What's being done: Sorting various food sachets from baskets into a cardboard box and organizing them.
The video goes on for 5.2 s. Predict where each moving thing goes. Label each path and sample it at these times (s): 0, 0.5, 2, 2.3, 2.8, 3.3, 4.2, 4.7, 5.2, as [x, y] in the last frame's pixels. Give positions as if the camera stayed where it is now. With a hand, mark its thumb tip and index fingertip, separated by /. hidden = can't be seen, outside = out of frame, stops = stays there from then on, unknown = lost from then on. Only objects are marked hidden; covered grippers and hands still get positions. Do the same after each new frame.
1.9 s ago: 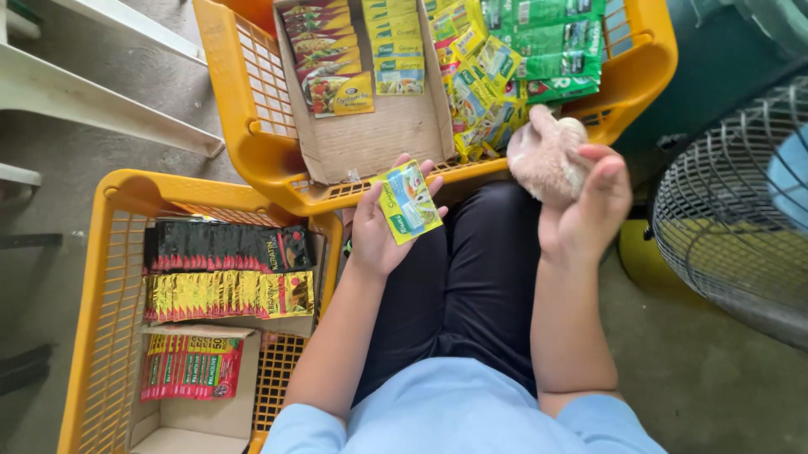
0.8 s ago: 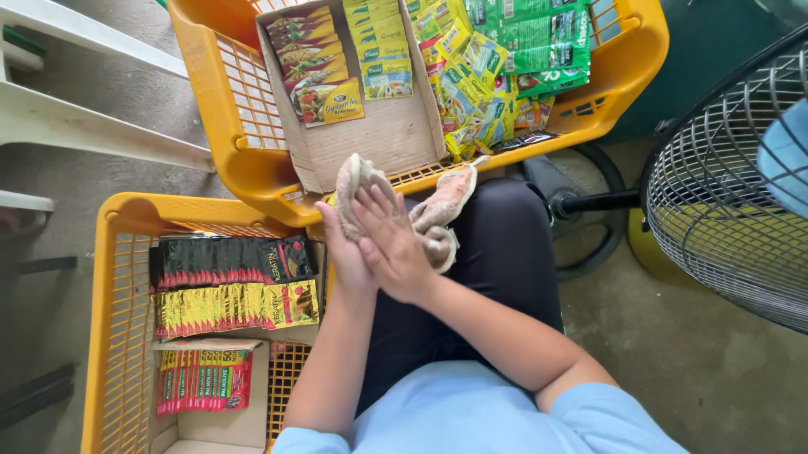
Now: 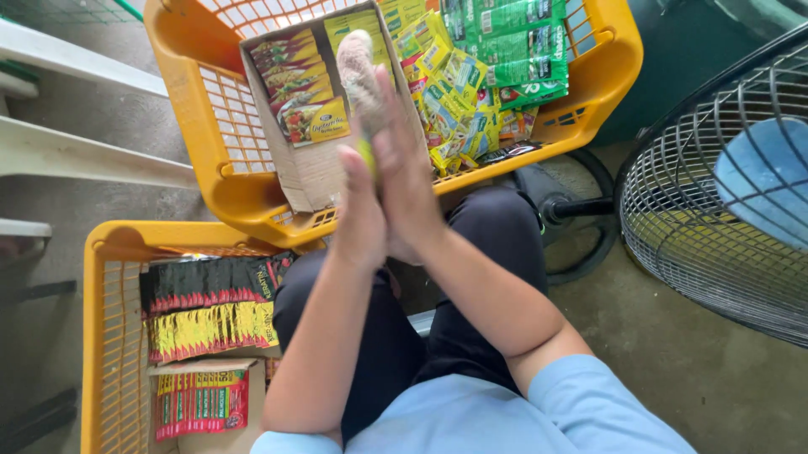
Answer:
beige cleaning cloth: [362, 88] [426, 82] [404, 96] [347, 131] [355, 131] [403, 150] [428, 164] [396, 146] [247, 134]
single yellow-green Knorr sachet: [366, 154] hidden hidden [323, 96] hidden hidden hidden hidden [197, 152]
stack of yellow-green Knorr sachets: [355, 28] [355, 28] [355, 28] [355, 28] [355, 28] [355, 28] [355, 28] [355, 28] [347, 65]
left hand: [337, 154]/[373, 100] [401, 120]/[412, 100] [383, 120]/[397, 78] [280, 88]/[316, 50] [304, 90]/[355, 58] [376, 101]/[389, 69] [427, 104]/[456, 95] [380, 117]/[365, 101] [225, 127]/[226, 110]
right hand: [388, 128]/[377, 76] [430, 129]/[435, 92] [417, 117]/[403, 73] [354, 169]/[354, 116] [357, 170]/[353, 121] [410, 119]/[405, 84] [447, 126]/[443, 91] [413, 59]/[412, 33] [373, 98]/[321, 29]

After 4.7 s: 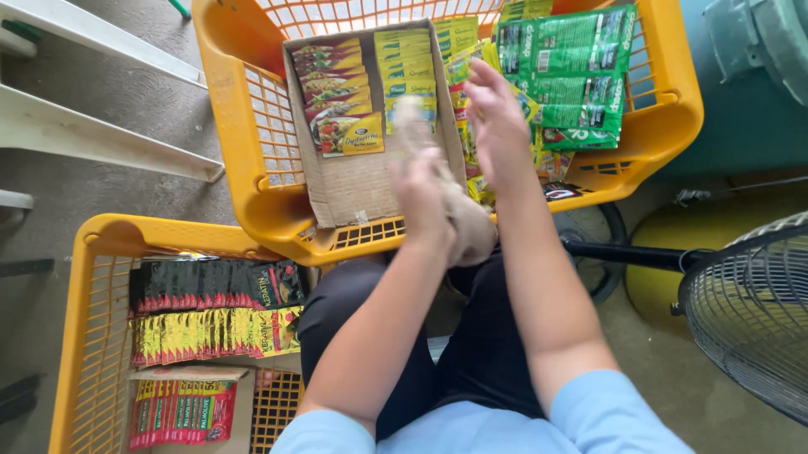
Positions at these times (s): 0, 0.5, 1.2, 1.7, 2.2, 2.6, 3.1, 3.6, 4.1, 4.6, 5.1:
beige cleaning cloth: [442, 183] [292, 156] [303, 141] [347, 155] [342, 151] [342, 153] [327, 133] [418, 34] [406, 51] [508, 106] [501, 127]
single yellow-green Knorr sachet: hidden [235, 171] [254, 157] [283, 143] [281, 137] [281, 139] [271, 128] [309, 133] hidden hidden hidden
stack of yellow-green Knorr sachets: [407, 73] [395, 85] [396, 93] [404, 104] outside [475, 15] stops
shallow cardboard box: [372, 124] [372, 124] [372, 124] [372, 124] [372, 124] [372, 124] [372, 124] [372, 124] [373, 110] [374, 108] [378, 105]
row of red-yellow oyster sauce sachets: [337, 97] [337, 97] [337, 97] [337, 97] [337, 97] [337, 97] [337, 97] [337, 97] [339, 83] [336, 85] [338, 75]
left hand: [432, 152]/[414, 130] [271, 148]/[270, 126] [295, 141]/[294, 120] [315, 127]/[328, 118] [310, 123]/[322, 115] [310, 126]/[319, 116] [310, 117]/[306, 91] [323, 121]/[311, 112] [313, 101]/[286, 89] [292, 86]/[286, 87] [303, 89]/[276, 64]
right hand: [476, 96]/[474, 66] [408, 116]/[367, 39] [406, 112]/[389, 52] [416, 121]/[377, 83] [461, 20]/outside [468, 57]/outside [375, 201]/[374, 113] [419, 23]/[434, 20] [390, 95]/[386, 75] [448, 104]/[470, 94] [464, 104]/[467, 99]

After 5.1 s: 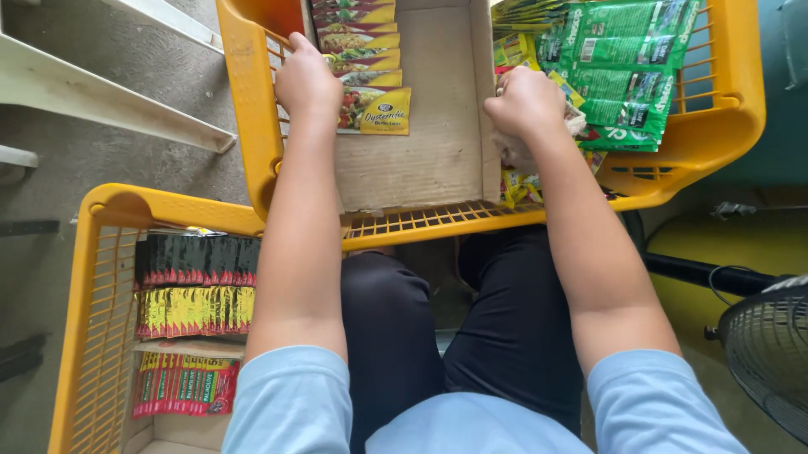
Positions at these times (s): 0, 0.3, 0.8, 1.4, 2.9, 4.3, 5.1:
beige cleaning cloth: [537, 132] [536, 147] [561, 116] [416, 132] [142, 60] [252, 92] [267, 116]
single yellow-green Knorr sachet: hidden [305, 53] [232, 134] hidden hidden hidden [185, 287]
shallow cardboard box: [404, 98] [410, 101] [397, 105] [251, 154] [239, 169] [260, 161] [256, 159]
row of red-yellow oyster sauce sachets: [364, 63] [360, 68] [318, 74] [140, 161] [160, 183] [174, 182] [148, 187]
left hand: [325, 76]/[297, 47] [308, 73]/[279, 46] [245, 73]/[252, 67] [88, 201]/[133, 167] [143, 246]/[175, 209] [148, 240]/[179, 211] [162, 241]/[153, 209]
right hand: [499, 104]/[502, 99] [511, 94]/[516, 85] [522, 56]/[535, 52] [354, 94]/[367, 84] [124, 55]/[160, 45] [279, 182]/[255, 153] [225, 201]/[217, 171]

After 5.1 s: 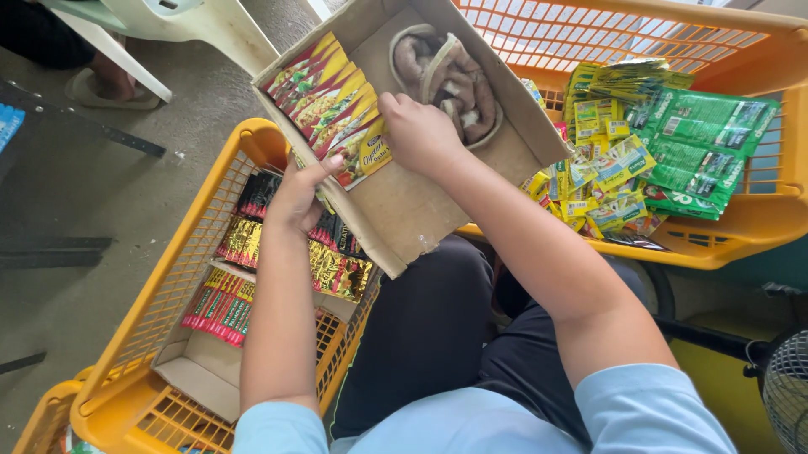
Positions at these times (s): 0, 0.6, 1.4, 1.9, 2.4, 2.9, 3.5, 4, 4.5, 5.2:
beige cleaning cloth: [448, 82] [432, 65] [447, 96] [483, 184] [527, 206] [474, 104] [550, 201] [537, 214] [524, 187] [540, 189]
single yellow-green Knorr sachet: [323, 199] hidden hidden hidden hidden hidden hidden hidden [272, 146] [272, 141]
shallow cardboard box: [407, 120] [403, 116] [401, 114] [404, 107] [401, 107] [395, 106] [395, 104] [385, 106] stops
row of red-yellow oyster sauce sachets: [332, 110] [343, 112] [342, 107] [343, 108] [340, 105] [336, 107] [336, 105] [321, 98] [319, 95] [320, 92]
left hand: [330, 152]/[323, 130] [325, 157]/[301, 121] [323, 157]/[305, 118] [329, 153]/[327, 150] [329, 159]/[297, 118] [324, 163]/[294, 125] [325, 160]/[292, 130] [313, 153]/[302, 133] [308, 152]/[301, 143] [307, 147]/[311, 147]
right hand: [383, 140]/[390, 113] [421, 103]/[402, 53] [448, 140]/[423, 121] [503, 211]/[481, 207] [528, 222]/[527, 214] [468, 137]/[455, 101] [546, 193]/[548, 173] [527, 198]/[529, 194] [508, 140]/[499, 134] [513, 143]/[508, 139]

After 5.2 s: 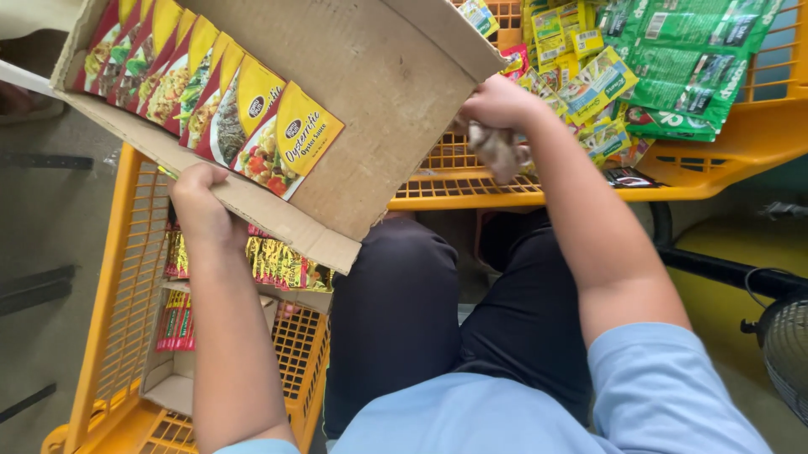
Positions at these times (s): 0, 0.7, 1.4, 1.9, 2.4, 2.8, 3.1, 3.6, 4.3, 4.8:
beige cleaning cloth: [499, 149] [543, 146] [490, 169] [454, 187] [460, 175] [445, 176] [444, 167] [455, 130] [439, 136] [437, 121]
single yellow-green Knorr sachet: [168, 172] [176, 171] [176, 175] [174, 173] [174, 172] [174, 167] [171, 165] [158, 168] [157, 164] [146, 166]
shallow cardboard box: [288, 95] [296, 93] [292, 100] [291, 97] [289, 95] [292, 92] [288, 88] [277, 85] [278, 91] [268, 87]
left hand: [213, 167]/[219, 165] [220, 167]/[216, 158] [218, 172]/[223, 168] [218, 171]/[225, 168] [217, 171]/[223, 169] [217, 167]/[224, 165] [216, 165]/[222, 163] [206, 169]/[211, 167] [204, 164]/[210, 162] [194, 164]/[198, 162]
right hand: [458, 103]/[453, 98] [498, 170]/[497, 160] [438, 174]/[437, 169] [428, 192]/[435, 185] [424, 184]/[411, 166] [432, 172]/[422, 163] [438, 176]/[422, 170] [390, 138]/[389, 124] [382, 154]/[374, 137] [404, 148]/[390, 138]

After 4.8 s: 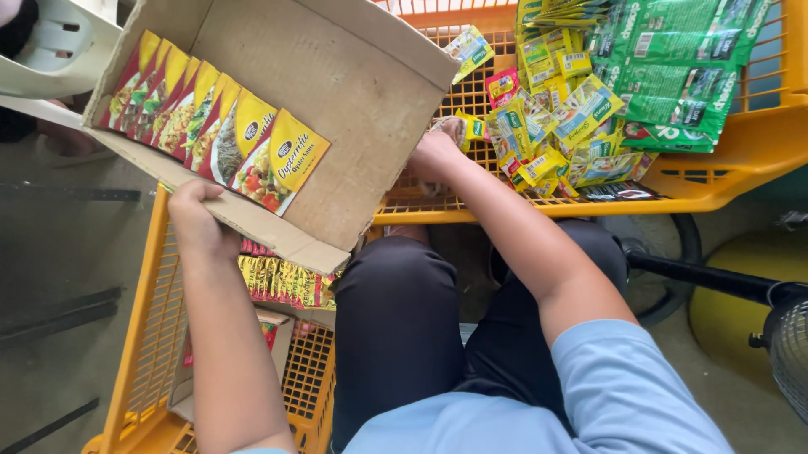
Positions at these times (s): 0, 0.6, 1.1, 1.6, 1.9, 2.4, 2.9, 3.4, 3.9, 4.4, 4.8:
beige cleaning cloth: [444, 136] [465, 141] [467, 144] [473, 110] [444, 135] [448, 127] [416, 187] [472, 164] [508, 93] [499, 147] [487, 159]
single yellow-green Knorr sachet: [165, 188] [167, 186] [175, 186] [167, 190] [169, 187] [175, 183] [182, 179] [188, 182] hidden hidden hidden
shallow cardboard box: [278, 111] [279, 105] [287, 109] [283, 110] [287, 109] [279, 108] [293, 108] stops
row of red-yellow oyster sauce sachets: [215, 122] [213, 116] [221, 118] [216, 121] [221, 119] [216, 119] [230, 115] stops
left hand: [209, 185]/[213, 183] [212, 184]/[216, 185] [218, 187]/[226, 187] [211, 187]/[217, 185] [212, 188]/[220, 187] [211, 187]/[221, 184] [225, 180]/[231, 178] stops
right hand: [412, 163]/[398, 153] [407, 144]/[407, 129] [397, 136]/[407, 117] [418, 125]/[421, 105] [400, 153]/[397, 135] [394, 131]/[393, 114] [413, 211]/[394, 208] [399, 169]/[394, 147] [476, 128]/[469, 126] [498, 144]/[484, 140] [483, 161]/[470, 155]

